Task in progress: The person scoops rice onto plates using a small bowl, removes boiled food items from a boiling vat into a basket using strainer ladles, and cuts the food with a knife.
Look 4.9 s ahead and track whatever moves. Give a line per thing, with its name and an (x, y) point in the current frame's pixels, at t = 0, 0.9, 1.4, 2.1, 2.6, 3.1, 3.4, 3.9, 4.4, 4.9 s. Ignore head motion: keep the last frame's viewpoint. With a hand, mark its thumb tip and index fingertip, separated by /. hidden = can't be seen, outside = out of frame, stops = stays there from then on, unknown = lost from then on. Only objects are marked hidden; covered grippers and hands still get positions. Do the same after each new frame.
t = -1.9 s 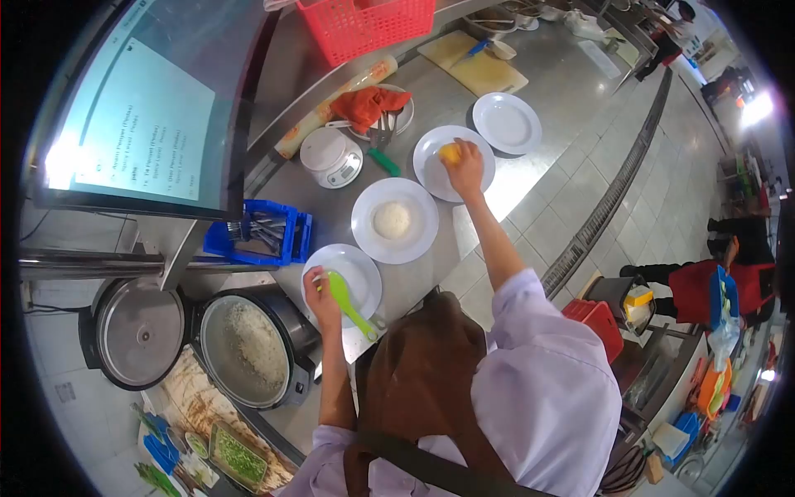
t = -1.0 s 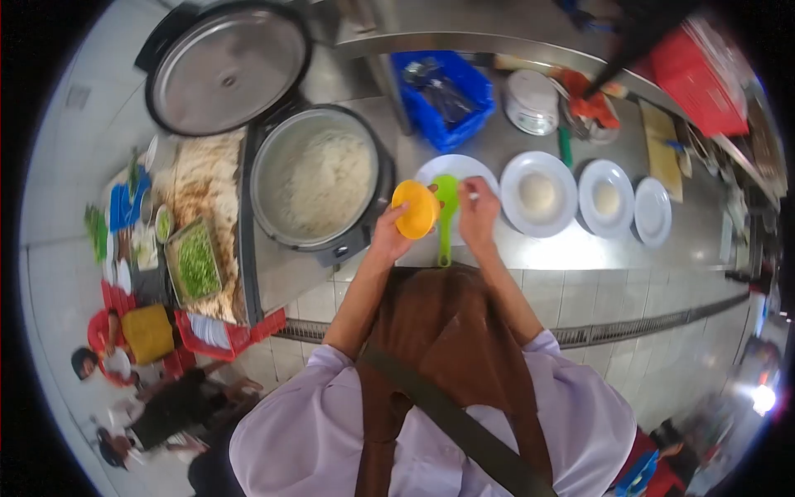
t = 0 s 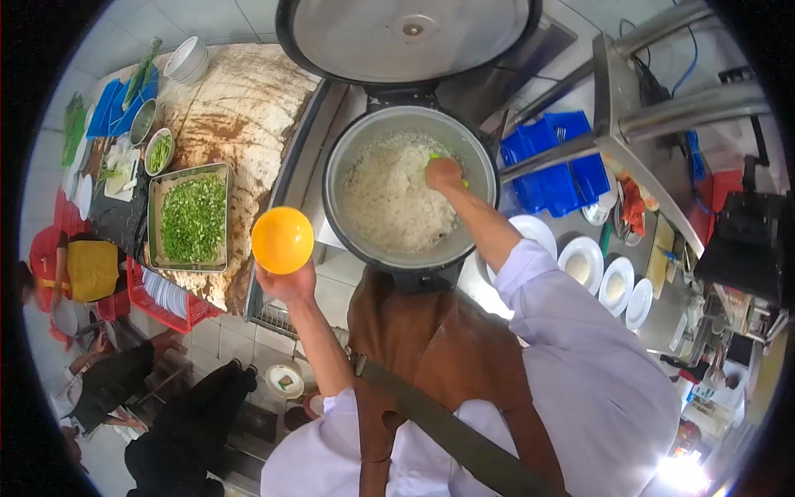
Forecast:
small orange bowl: (282, 240) (280, 235) (352, 186) (405, 179) (366, 209) (335, 211) (349, 196) (389, 170) (386, 163) (391, 174)
green rice paddle: (443, 168) (412, 177) (420, 169) (433, 159) (411, 169) (382, 187) (418, 171) (414, 162) (413, 168) (412, 187)
left hand: (255, 265)/(264, 231) (255, 253)/(264, 224) (325, 184)/(340, 169) (384, 162)/(407, 151) (332, 209)/(355, 181) (303, 219)/(323, 186) (318, 197)/(342, 171) (370, 155)/(385, 144) (387, 173)/(373, 146) (405, 188)/(374, 156)
right hand: (437, 173)/(439, 173) (402, 164)/(411, 167) (418, 170)/(421, 169) (464, 179)/(452, 159) (419, 175)/(419, 172) (389, 190)/(395, 189) (428, 181)/(425, 184) (447, 197)/(434, 172) (429, 185)/(442, 195) (417, 202)/(450, 221)

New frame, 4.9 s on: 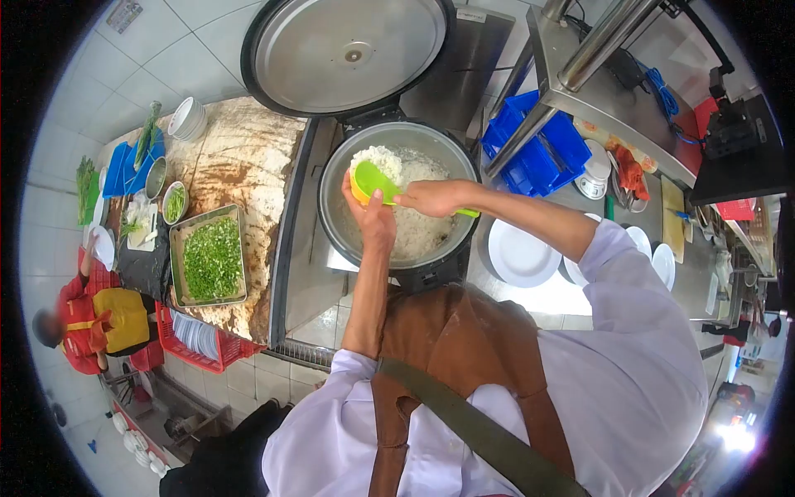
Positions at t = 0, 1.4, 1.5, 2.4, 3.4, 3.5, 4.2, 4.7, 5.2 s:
small orange bowl: (368, 181) (361, 195) (363, 190) (375, 193) (440, 202) (432, 206) (420, 198) (588, 233) (671, 275)
green rice paddle: (389, 189) (409, 171) (415, 151) (397, 160) (529, 228) (493, 216) (513, 243) (548, 254) (548, 254)
left hand: (381, 190)/(352, 169) (350, 195)/(354, 177) (349, 194)/(353, 174) (354, 193)/(367, 172) (440, 204)/(454, 184) (432, 208)/(450, 187) (420, 202)/(433, 178) (614, 234)/(617, 230) (605, 237)/(599, 227)
right hand: (395, 200)/(431, 214) (417, 189)/(422, 191) (425, 174)/(435, 183) (406, 182)/(421, 188) (539, 256)/(541, 254) (509, 246)/(510, 243) (520, 262)/(524, 262) (624, 254)/(613, 236) (680, 276)/(682, 275)

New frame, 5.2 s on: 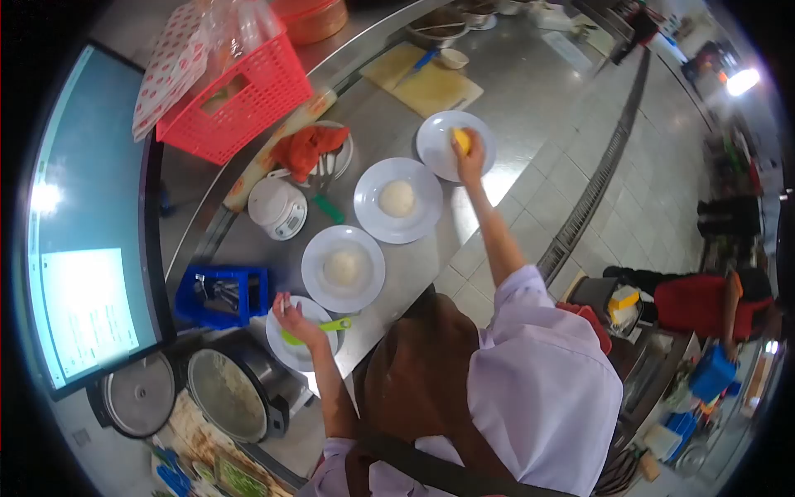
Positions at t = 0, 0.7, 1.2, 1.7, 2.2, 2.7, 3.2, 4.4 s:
small orange bowl: (461, 140) (293, 337) (302, 332) stops
rice cooker lid: (137, 395) (137, 395) (137, 395) (148, 394) (218, 401) (218, 400) (216, 402) (223, 398)
left hand: (286, 303)/(281, 295) (238, 391)/(239, 375) (115, 461)/(104, 453) (114, 448)/(110, 441) (248, 471)/(249, 476) (244, 448)/(234, 461) (243, 439)/(229, 449) (377, 297)/(362, 284)
right hand: (453, 143)/(459, 132) (299, 349)/(280, 335) (235, 338)/(229, 332) (207, 303)/(205, 295) (266, 313)/(256, 309) (251, 303)/(249, 301) (249, 304)/(248, 301) (385, 308)/(385, 317)

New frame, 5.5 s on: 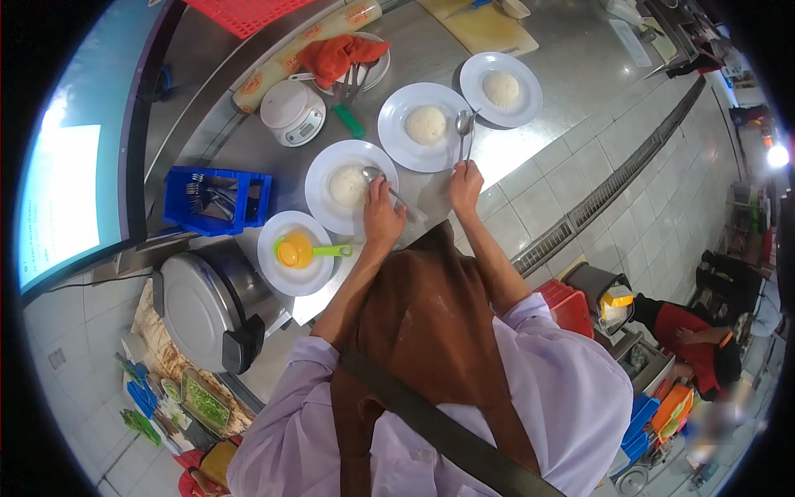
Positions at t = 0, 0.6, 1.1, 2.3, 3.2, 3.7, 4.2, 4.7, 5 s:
metal spoon: (386, 189) (375, 187) (372, 197) stops
metal spoon: hidden hidden hidden hidden hidden (330, 176) (528, 109) stops
metal fork: (472, 137) (466, 130) (379, 192) (376, 202) stops
metal fork: hidden hidden hidden hidden hidden hidden (341, 187) (457, 143) (457, 134)
metal fork: hidden hidden hidden hidden hidden hidden (349, 185) (470, 140) (530, 108)
left hand: (399, 204)/(390, 186) (386, 217)/(384, 193) (293, 225)/(288, 213) (229, 187)/(223, 187) (206, 193)/(215, 197) (199, 234)/(194, 219) (342, 220)/(336, 196) (454, 174)/(450, 156) (457, 153)/(455, 141)
right hand: (461, 162)/(458, 171) (466, 163)/(470, 162) (390, 229)/(384, 205) (236, 205)/(231, 201) (255, 192)/(255, 192) (357, 170)/(348, 170) (521, 131)/(518, 121) (462, 153)/(460, 157) (517, 115)/(518, 121)

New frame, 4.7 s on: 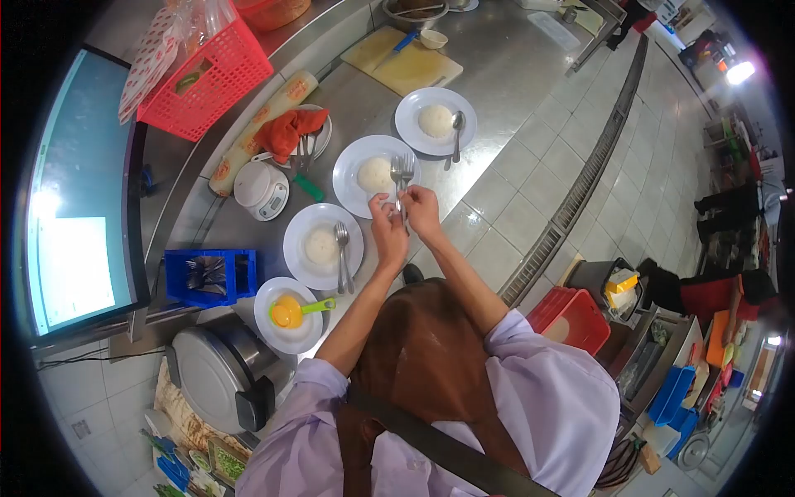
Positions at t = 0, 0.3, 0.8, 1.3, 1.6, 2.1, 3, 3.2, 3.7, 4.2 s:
white plate: (436, 121) (436, 121) (435, 121) (448, 117) (486, 116) (543, 94) (715, 171) (730, 198) (750, 257) (764, 301)
white plate: (376, 176) (376, 176) (376, 176) (376, 176) (378, 172) (448, 128) (681, 134) (707, 158) (745, 227) (763, 274)
metal spoon: (397, 180) (397, 180) (397, 180) (397, 180) (400, 181) (465, 145) (674, 138) (698, 158) (737, 223) (755, 271)
metal spoon: (457, 134) (457, 134) (451, 131) (463, 133) (503, 133) (559, 111) (714, 182) (728, 207) (746, 261) (759, 305)
metal fork: (396, 184) (400, 175) (400, 176) (402, 187) (406, 183) (475, 141) (681, 140) (704, 159) (740, 223) (756, 271)
metal fork: (407, 178) (460, 131) (458, 133) (470, 136) (508, 137) (562, 115) (711, 184) (725, 209) (744, 263) (757, 307)
left hand: (397, 212)/(389, 197) (401, 193)/(396, 182) (408, 201)/(397, 188) (398, 229)/(389, 226) (386, 205)/(375, 203) (442, 156)/(431, 153) (673, 123)/(674, 119) (700, 143)/(701, 142) (741, 212)/(742, 213) (759, 262)/(759, 263)
right hand: (402, 191)/(404, 195) (449, 140)/(453, 146) (463, 130)/(473, 135) (476, 138)/(476, 135) (514, 141)/(514, 138) (566, 118)/(565, 114) (712, 188)/(713, 188) (725, 211)/(726, 212) (744, 264)/(744, 266) (757, 308)/(757, 309)

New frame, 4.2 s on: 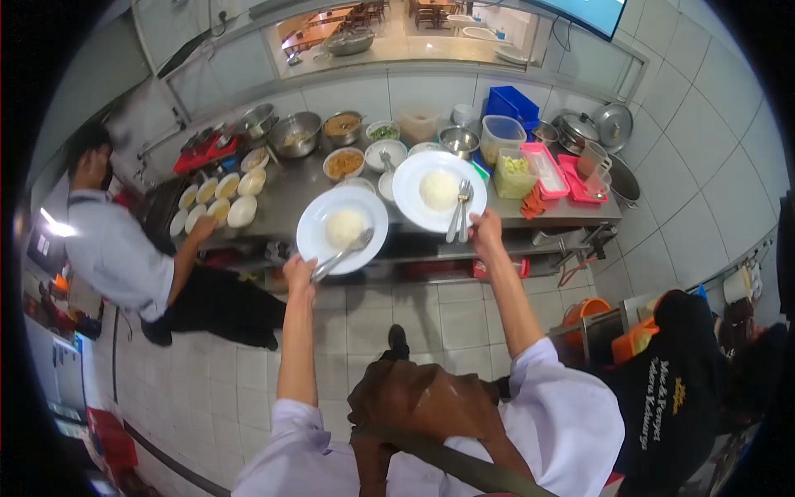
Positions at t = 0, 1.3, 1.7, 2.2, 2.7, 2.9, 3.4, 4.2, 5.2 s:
white plate: (439, 191) (448, 36) hidden hidden hidden hidden hidden hidden hidden
white plate: (342, 230) (396, 39) hidden hidden hidden hidden hidden hidden hidden
left hand: (315, 261)/(312, 252) (384, 58)/(377, 56) (491, 165)/(496, 157) (509, 494)/(509, 493) outside outside unknown
right hand: (472, 215)/(470, 206) (460, 77)/(455, 79) (456, 271)/(453, 269) outside outside outside outside unknown

